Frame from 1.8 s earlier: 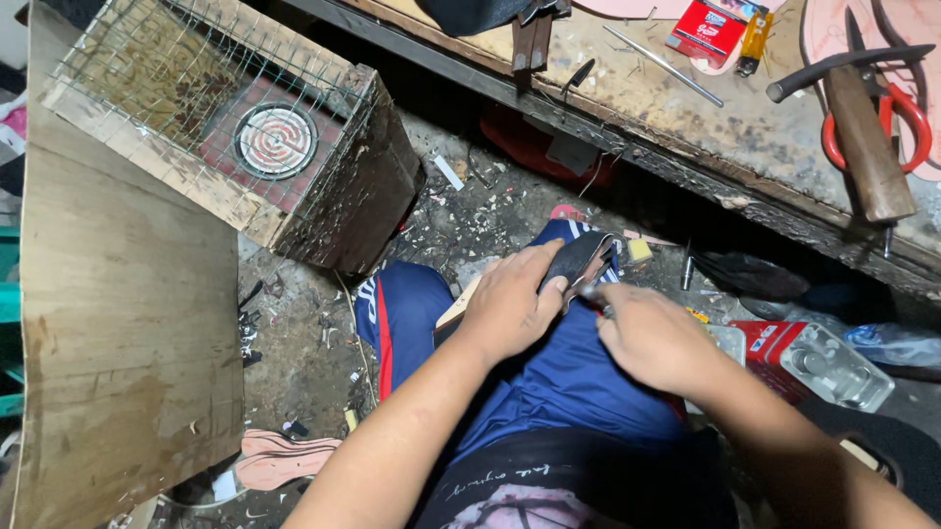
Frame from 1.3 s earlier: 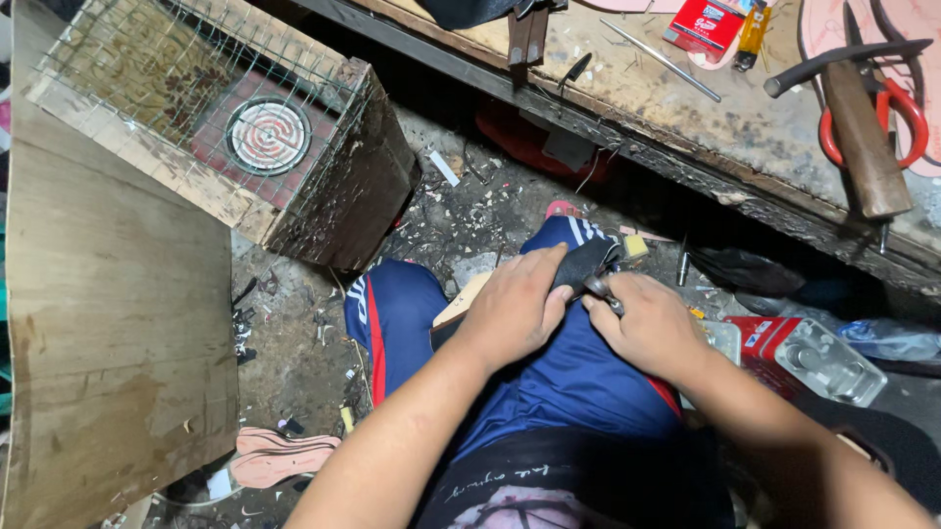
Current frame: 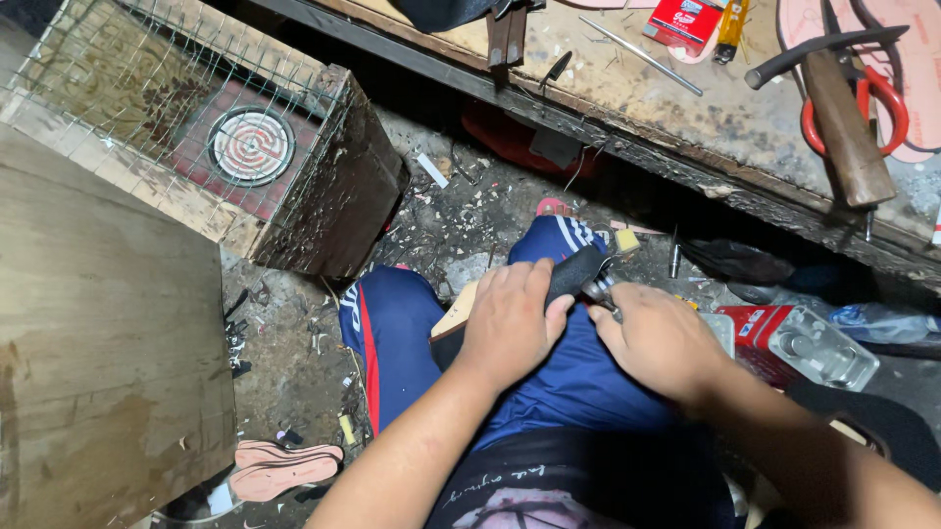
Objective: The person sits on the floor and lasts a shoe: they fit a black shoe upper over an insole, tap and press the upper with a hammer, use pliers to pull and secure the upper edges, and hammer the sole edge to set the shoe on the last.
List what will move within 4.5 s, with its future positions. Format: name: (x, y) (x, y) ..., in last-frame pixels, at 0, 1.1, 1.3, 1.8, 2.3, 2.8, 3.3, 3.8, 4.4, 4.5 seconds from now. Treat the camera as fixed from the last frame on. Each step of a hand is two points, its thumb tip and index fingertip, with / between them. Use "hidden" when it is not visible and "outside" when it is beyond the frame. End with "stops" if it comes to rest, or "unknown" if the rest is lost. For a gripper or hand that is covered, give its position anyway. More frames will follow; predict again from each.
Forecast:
black shoe on wooden last with pink insole: (523, 300) (527, 300) (528, 305) (524, 296) (528, 303) (528, 308) (529, 310) (531, 306) (536, 312) (538, 317)
metal pliers with grey handles: (615, 307) (623, 309) (629, 311) (615, 294) (611, 308) (622, 312) (625, 308) (631, 307) (638, 314) (639, 324)
left hand: (567, 302)/(547, 263) (577, 299)/(567, 253) (578, 304)/(570, 259) (568, 283)/(584, 240) (575, 288)/(587, 248) (583, 293)/(581, 251) (582, 300)/(582, 256) (587, 289)/(577, 259) (600, 297)/(593, 268) (605, 309)/(600, 273)
right hand: (598, 315)/(613, 302) (614, 321)/(618, 284) (613, 321)/(618, 307) (618, 301)/(618, 274) (620, 325)/(628, 320) (631, 323)/(628, 290) (634, 326)/(644, 318) (625, 319)/(635, 306) (631, 332)/(639, 310) (638, 347)/(650, 326)

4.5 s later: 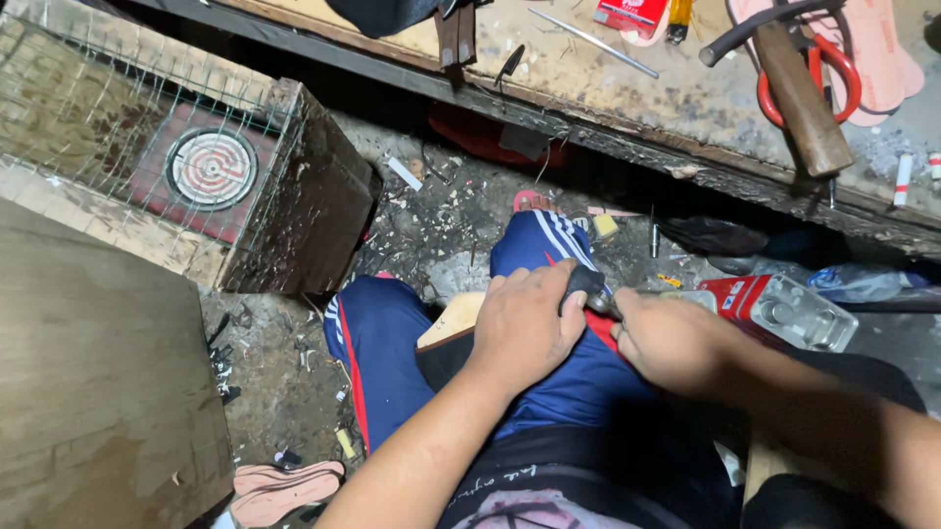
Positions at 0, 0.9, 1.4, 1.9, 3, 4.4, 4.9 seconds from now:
metal pliers with grey handles: (617, 313) (615, 315) (623, 314) (618, 327) (613, 331) (614, 316) (622, 316)
left hand: (580, 304)/(572, 268) (586, 300)/(589, 265) (588, 303)/(582, 263) (589, 305)/(593, 270) (582, 317)/(584, 275) stops
right hand: (618, 336)/(629, 315) (626, 340)/(629, 320) (637, 330)/(645, 315) (631, 348)/(633, 330) (633, 356)/(627, 339) (607, 331)/(609, 311) (628, 337)/(632, 320)

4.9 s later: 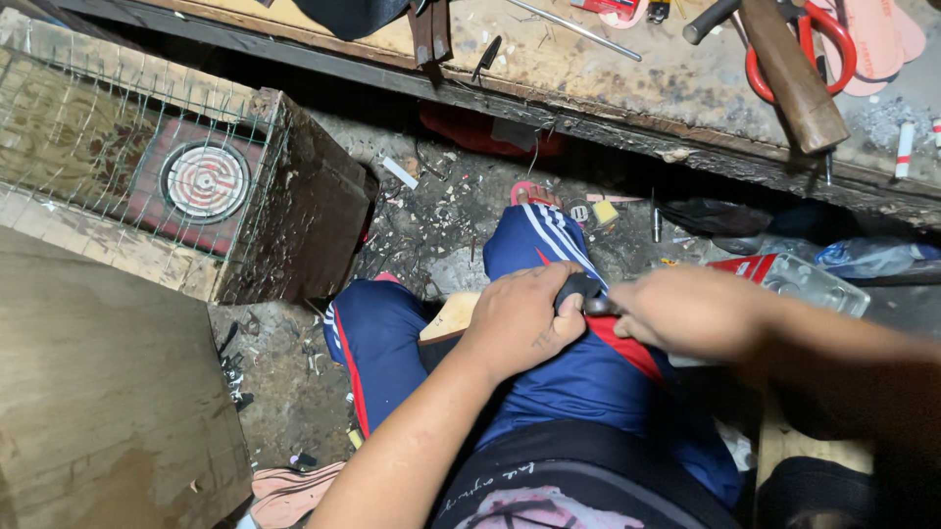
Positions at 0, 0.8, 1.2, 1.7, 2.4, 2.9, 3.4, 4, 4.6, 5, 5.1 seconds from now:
black shoe on wooden last with pink insole: (515, 314) (516, 305) (518, 310) (512, 297) (518, 296) (513, 299) (510, 310) (508, 312) (503, 293) (482, 309) (482, 309)
metal pliers with grey handles: (616, 309) (626, 310) (607, 328) (583, 375) (595, 396) stops
wooden-handled hammer: (782, 62) (782, 62) (782, 62) (782, 62) (786, 51) (656, 273) (623, 330) (657, 279) (604, 253) (597, 247) (555, 255)
left hand: (575, 303)/(575, 274) (561, 292)/(565, 260) (564, 304)/(571, 272) (550, 283)/(547, 255) (560, 289)/(552, 268) (566, 288)/(555, 269) (576, 298)/(558, 275) (570, 297)/(555, 274) (551, 281)/(539, 254) (485, 255)/(482, 226) (482, 264)/(480, 228)
right hand: (620, 331)/(625, 312) (592, 323)/(583, 306) (581, 356)/(612, 357) (556, 398)/(579, 373) (782, 109)/(834, 74) (629, 304)/(626, 290) (613, 341)/(577, 298) (623, 295)/(613, 293) (576, 273)/(579, 258) (576, 265)/(562, 237) (558, 279)/(558, 252)

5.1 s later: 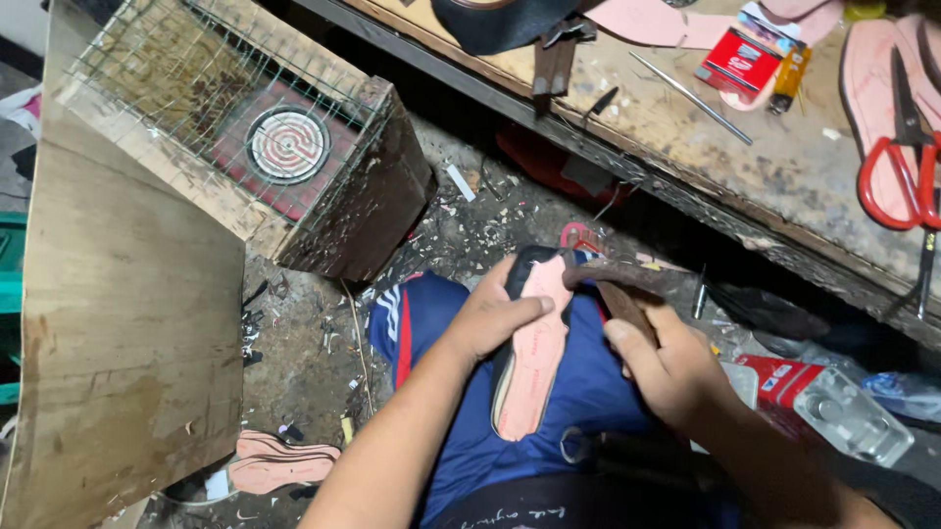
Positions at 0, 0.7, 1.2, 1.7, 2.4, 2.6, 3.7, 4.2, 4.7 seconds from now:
black shoe on wooden last with pink insole: (532, 341) (528, 345) (528, 345) (529, 348) (522, 330) (536, 326) (402, 364) (411, 358) (485, 329)
wooden-handled hammer: (629, 312) (570, 285) (622, 298) (729, 226) (830, 238) (753, 310) (815, 198) (765, 234) (765, 234)
left hand: (546, 298)/(551, 262) (550, 296)/(558, 266) (508, 263)/(551, 259) (547, 299)/(548, 254) (594, 326)/(581, 277) (609, 320)/(605, 282) (402, 338)/(380, 284) (388, 357)/(386, 294) (448, 456)/(412, 345)
right hand: (623, 334)/(626, 308) (577, 310)/(604, 292) (583, 328)/(591, 288) (719, 260)/(757, 229) (795, 265)/(838, 236) (750, 332)/(773, 285) (775, 260)/(801, 215) (472, 430)/(471, 349) (506, 355)/(488, 327)

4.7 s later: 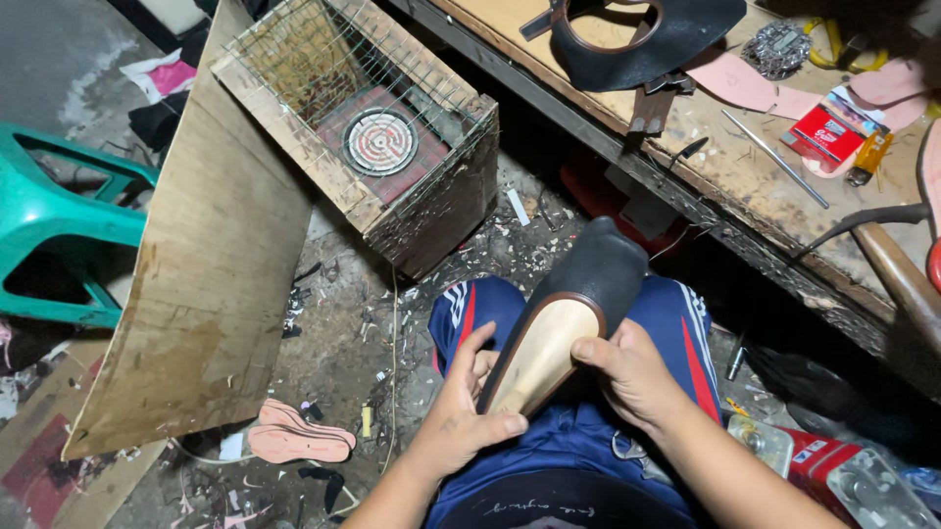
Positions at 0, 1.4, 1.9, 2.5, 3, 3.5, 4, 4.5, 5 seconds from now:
black shoe on wooden last with pink insole: (566, 320) (358, 167) (362, 167) (303, 279) (477, 302) (415, 347) (492, 381) (510, 366) (511, 332)
metal pliers with grey handles: (647, 461) hidden hidden hidden (521, 350) (516, 408) (583, 458) (588, 405) (576, 345)
left hand: (524, 420)/(493, 324) (341, 197)/(326, 196) (349, 195)/(334, 195) (293, 303)/(292, 295) (421, 389)/(442, 311) (415, 327)/(396, 295) (529, 420)/(531, 365) (555, 404)/(542, 345) (528, 335)/(519, 284)

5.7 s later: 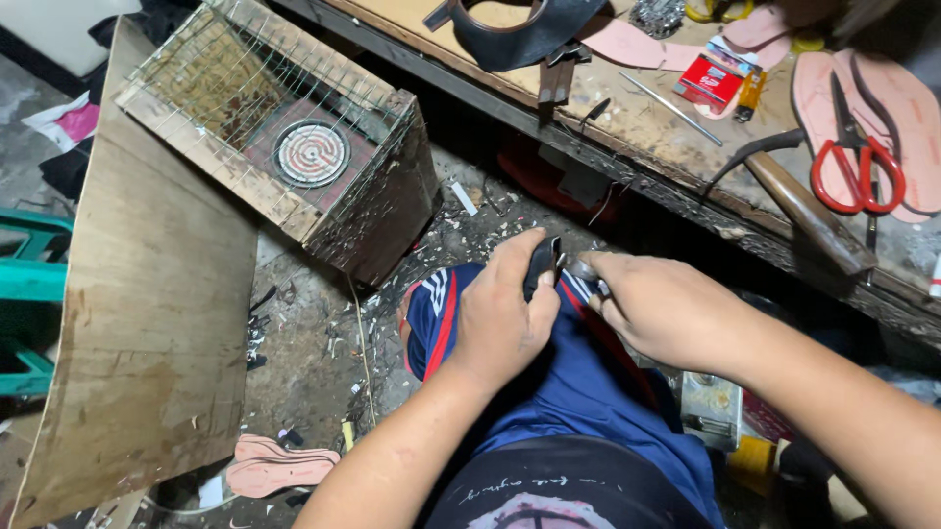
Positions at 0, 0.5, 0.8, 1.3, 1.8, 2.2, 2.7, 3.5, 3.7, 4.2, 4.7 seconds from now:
black shoe on wooden last with pink insole: (529, 279) (518, 284) (509, 283) (519, 297) (535, 295) (514, 285) (515, 297) (511, 294) (504, 297) (509, 287) (509, 297)
metal pliers with grey handles: (597, 285) (578, 292) (559, 305) (570, 329) (592, 312) (560, 320) (574, 328) (556, 349) (537, 351) (576, 279) (555, 360)
left hand: (546, 275)/(536, 231) (540, 292)/(533, 238) (519, 281)/(521, 244) (526, 291)/(529, 261) (549, 299)/(544, 263) (518, 278)/(523, 243) (523, 298)/(524, 269) (513, 287)/(522, 257) (496, 280)/(504, 264) (503, 279)/(508, 260) (502, 293)/(509, 269)
right hand: (595, 304)/(588, 276) (563, 301)/(575, 277) (556, 322)/(564, 290) (552, 352)/(559, 330) (591, 331)/(602, 311) (559, 346)/(572, 327) (558, 347)/(559, 306) (548, 371)/(559, 353) (521, 366)/(523, 356) (541, 282)/(545, 277) (541, 354)/(518, 346)

